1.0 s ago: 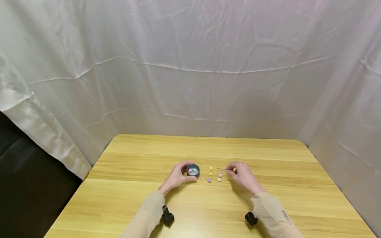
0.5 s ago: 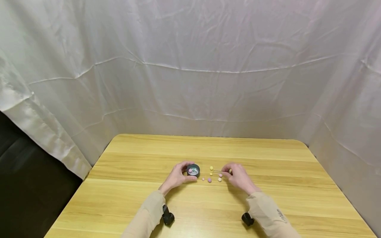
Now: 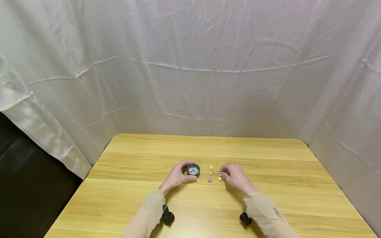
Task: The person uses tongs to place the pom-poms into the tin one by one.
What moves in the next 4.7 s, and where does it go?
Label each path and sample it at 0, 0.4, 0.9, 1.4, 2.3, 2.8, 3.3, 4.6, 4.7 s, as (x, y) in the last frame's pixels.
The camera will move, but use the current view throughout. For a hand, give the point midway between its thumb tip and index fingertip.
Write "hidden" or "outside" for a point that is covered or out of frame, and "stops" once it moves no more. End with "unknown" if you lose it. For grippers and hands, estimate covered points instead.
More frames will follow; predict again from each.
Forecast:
small metal tongs: (218, 173) (218, 173) (213, 169) (205, 168) (206, 168) (222, 167) (228, 173) (225, 169) (223, 169)
small yellow pom-pom: (211, 173) (211, 174) (206, 170) (197, 169) hidden hidden hidden hidden hidden
right hand: (221, 174) (220, 174) (215, 170) (206, 169) (208, 169) (224, 169) (231, 174) (228, 170) (226, 169)

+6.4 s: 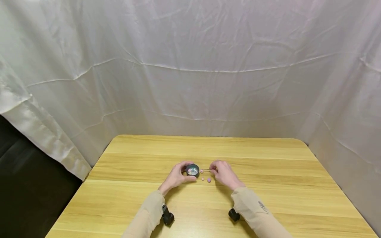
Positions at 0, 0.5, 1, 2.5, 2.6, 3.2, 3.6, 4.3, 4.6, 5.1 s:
small metal tongs: (208, 170) (208, 169) (206, 166) (206, 168) (208, 167) (234, 169) (236, 170) (237, 170) (235, 169) (230, 168)
right hand: (211, 171) (211, 169) (209, 167) (209, 169) (212, 168) (237, 170) (238, 172) (239, 172) (238, 171) (233, 169)

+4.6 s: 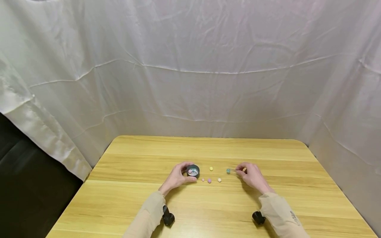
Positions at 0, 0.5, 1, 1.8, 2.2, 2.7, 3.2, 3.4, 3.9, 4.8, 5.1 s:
small metal tongs: (235, 170) (231, 169) (223, 168) (210, 168) (207, 168) (204, 168) (208, 168) (217, 167) (226, 173) (228, 178) (228, 178)
teal pom-pom: (228, 171) (223, 169) (216, 168) (203, 168) (200, 168) (196, 169) hidden hidden hidden hidden hidden
right hand: (238, 172) (233, 170) (226, 169) (212, 169) (209, 169) (207, 169) (211, 169) (219, 169) (230, 174) (230, 179) (231, 179)

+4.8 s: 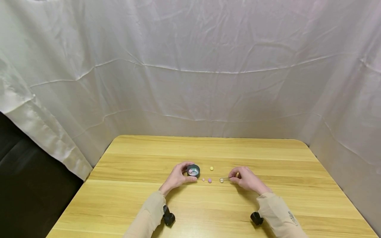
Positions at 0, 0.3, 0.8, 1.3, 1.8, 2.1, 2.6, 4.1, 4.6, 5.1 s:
small metal tongs: (228, 178) (228, 178) (227, 177) (224, 174) (222, 173) (221, 172) (220, 172) stops
pale peach pom-pom: (221, 180) (222, 180) (220, 179) (217, 176) (216, 175) (214, 174) (213, 174) (207, 171) stops
right hand: (231, 179) (231, 179) (230, 178) (227, 175) (225, 174) (224, 173) (223, 173) stops

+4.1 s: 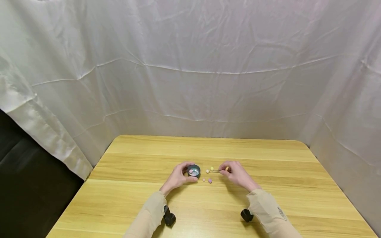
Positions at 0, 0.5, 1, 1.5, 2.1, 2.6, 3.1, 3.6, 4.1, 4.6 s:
small metal tongs: (217, 171) (217, 171) (218, 171) (218, 168) (213, 165) (205, 167) (204, 168) (219, 167) (219, 167) (215, 165)
right hand: (221, 172) (221, 172) (221, 172) (221, 169) (216, 167) (208, 168) (207, 168) (222, 168) (222, 169) (218, 167)

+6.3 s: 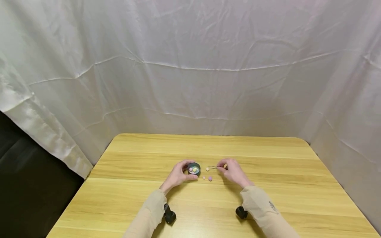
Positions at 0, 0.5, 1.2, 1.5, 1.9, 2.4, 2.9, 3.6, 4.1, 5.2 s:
small metal tongs: (215, 167) (215, 168) (208, 166) (207, 167) (217, 172) (218, 175) (218, 176) (217, 172) (217, 176) (207, 165)
pale peach pom-pom: (207, 169) (208, 169) (200, 166) (194, 172) stops
purple pom-pom: (210, 178) (210, 178) (210, 178) (210, 178) (210, 178) (210, 178) (210, 178) (210, 178) (210, 178) (200, 165)
right hand: (219, 169) (218, 169) (212, 167) (210, 168) (220, 173) (222, 177) (222, 176) (221, 174) (221, 176) (210, 165)

